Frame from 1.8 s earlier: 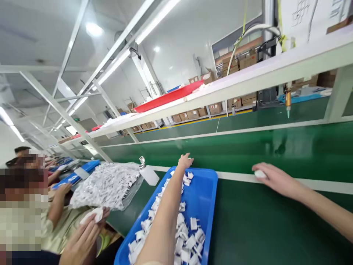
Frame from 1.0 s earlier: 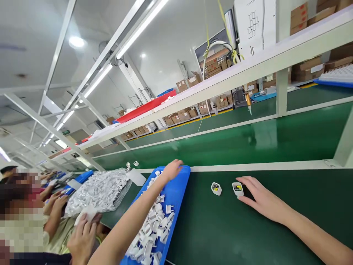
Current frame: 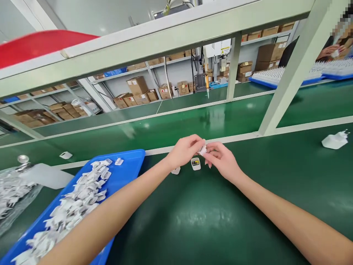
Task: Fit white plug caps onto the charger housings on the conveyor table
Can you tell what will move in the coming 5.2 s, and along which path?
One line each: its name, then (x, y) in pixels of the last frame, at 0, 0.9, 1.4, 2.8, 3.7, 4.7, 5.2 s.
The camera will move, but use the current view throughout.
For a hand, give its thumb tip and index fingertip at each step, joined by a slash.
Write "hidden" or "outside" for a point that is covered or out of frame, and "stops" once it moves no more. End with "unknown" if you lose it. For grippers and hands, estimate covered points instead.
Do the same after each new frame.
white charger housing: (196, 163) (196, 163) (196, 160) (207, 161) (205, 162) (204, 160) (207, 160)
white two-pin plug cap: (202, 149) (206, 149) (207, 148) (208, 154) (207, 159) (204, 160) (212, 153)
left hand: (204, 141)/(202, 147) (200, 150)/(202, 153) (196, 165)/(197, 158) (211, 164)/(208, 161) (210, 163)/(208, 161) (207, 165)/(205, 162) (207, 162)/(206, 161)
right hand: (204, 153)/(205, 149) (210, 145)/(202, 145) (208, 145)/(205, 145) (206, 156)/(208, 155) (209, 159)/(207, 162) (206, 162)/(206, 163) (210, 157)/(210, 151)

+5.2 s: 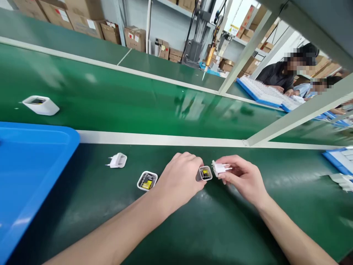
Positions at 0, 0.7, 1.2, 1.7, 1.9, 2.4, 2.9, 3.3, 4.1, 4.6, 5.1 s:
white charger housing: (205, 174) (203, 175) (204, 175) (205, 174) (203, 173) (206, 173) (204, 183) (208, 185) (210, 187) (210, 187) (215, 190)
white two-pin plug cap: (220, 169) (207, 173) (208, 172) (209, 173) (209, 173) (234, 154) (230, 177) (223, 182) (217, 186) stops
left hand: (203, 178)/(202, 174) (205, 176)/(202, 175) (203, 175)/(202, 176) (206, 175)/(201, 176) (207, 177)/(204, 173) (206, 180)/(203, 174) (213, 190)/(200, 180) (213, 190)/(204, 185) (212, 194)/(214, 183) (212, 192)/(215, 183) (211, 194)/(212, 187)
right hand: (216, 174)/(216, 165) (210, 173)/(206, 173) (211, 173)/(207, 174) (211, 173)/(207, 175) (210, 174)/(208, 177) (232, 156)/(231, 150) (226, 179)/(228, 178) (221, 187)/(221, 182) (221, 189)/(214, 185) (221, 187)/(218, 192) (220, 189)/(216, 191)

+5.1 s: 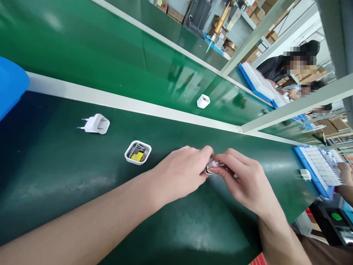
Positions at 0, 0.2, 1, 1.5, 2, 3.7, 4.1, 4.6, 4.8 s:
white charger housing: (209, 169) (211, 172) (198, 157) (199, 153) (201, 156) hidden hidden (270, 158) (270, 158)
white charger housing: (203, 102) (203, 102) (203, 102) (203, 102) (203, 102) (203, 102) (203, 102) (194, 182) (195, 181)
white two-pin plug cap: (214, 166) (216, 168) (204, 155) (202, 145) (204, 147) hidden hidden (279, 157) (279, 157)
left hand: (205, 171)/(207, 165) (205, 172)/(206, 166) (213, 180)/(211, 165) (210, 168)/(211, 152) (213, 169)/(213, 155) (159, 197)/(162, 192) unknown
right hand: (217, 167)/(213, 168) (216, 169)/(212, 170) (217, 170)/(211, 167) (202, 177)/(211, 157) (200, 176)/(207, 161) (184, 207)/(182, 179) (230, 169)/(225, 153) (238, 185)/(223, 166) (227, 189)/(216, 172)

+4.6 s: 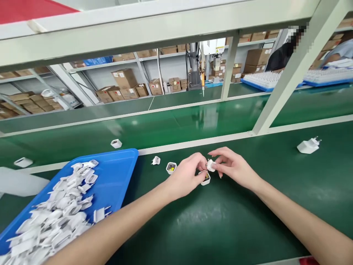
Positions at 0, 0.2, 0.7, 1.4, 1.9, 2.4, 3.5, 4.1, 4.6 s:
white charger housing: (205, 178) (205, 175) (202, 174) (204, 174) (206, 174) (207, 176) (207, 179) (267, 160) hidden
white charger housing: (116, 144) (116, 144) (116, 144) (116, 144) (116, 144) (116, 144) (116, 144) (116, 144) (201, 132)
white two-pin plug cap: (211, 166) (210, 166) (214, 175) (220, 176) (227, 162) (222, 174) (215, 176) (273, 154) hidden
left hand: (208, 174)/(208, 172) (205, 177)/(209, 168) (210, 179)/(210, 175) (209, 180)/(210, 175) (210, 180)/(209, 177) (211, 180)/(210, 178) (210, 180)/(207, 179) (165, 184)/(166, 176) unknown
right hand: (211, 166)/(208, 161) (209, 171)/(208, 166) (213, 170)/(207, 167) (215, 177)/(205, 169) (214, 162)/(213, 155) (209, 172)/(212, 169) (206, 176)/(205, 176) (263, 157)/(272, 156) (188, 139)/(192, 130)

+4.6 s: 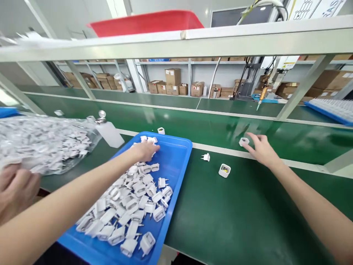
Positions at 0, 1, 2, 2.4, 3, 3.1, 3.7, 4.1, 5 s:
white charger housing: (244, 142) (271, 178) (269, 177) (265, 178) (264, 179) (262, 180) stops
white two-pin plug cap: hidden hidden (273, 168) (268, 170) (271, 175) (269, 178) (269, 181) (269, 183) (265, 179)
right hand: (244, 144)/(248, 137) (255, 187)/(248, 169) (286, 169)/(281, 167) (272, 170)/(269, 159) (270, 173)/(269, 169) (270, 178)/(267, 172) (271, 178)/(267, 178) (270, 179)/(266, 179) (268, 179)/(268, 183)

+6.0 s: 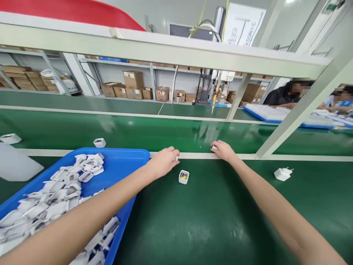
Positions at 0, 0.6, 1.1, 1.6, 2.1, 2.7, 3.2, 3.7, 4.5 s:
white charger housing: (184, 177) (184, 177) (184, 177) (184, 177) (184, 177) (184, 177) (184, 177) (184, 177) (191, 175)
white charger housing: (214, 148) (223, 184) (220, 189) (217, 188) (218, 188) (217, 190) (242, 183) (256, 176) (279, 164)
white two-pin plug cap: (176, 158) (227, 175) (225, 177) (220, 182) (221, 184) (220, 187) (249, 179) (262, 173) (284, 162)
white two-pin plug cap: hidden hidden hidden hidden hidden hidden hidden (108, 196) (202, 194)
left hand: (178, 162)/(179, 160) (234, 177)/(226, 161) (226, 196)/(217, 191) (224, 194)/(215, 191) (224, 192)/(215, 191) (223, 192)/(215, 190) (216, 211)/(207, 193) (119, 193)/(119, 190) (199, 182)/(198, 170)
right hand: (209, 148)/(210, 145) (232, 179)/(226, 167) (227, 181)/(223, 175) (223, 187)/(220, 175) (223, 187)/(218, 184) (225, 187)/(219, 190) (240, 181)/(241, 179) unknown

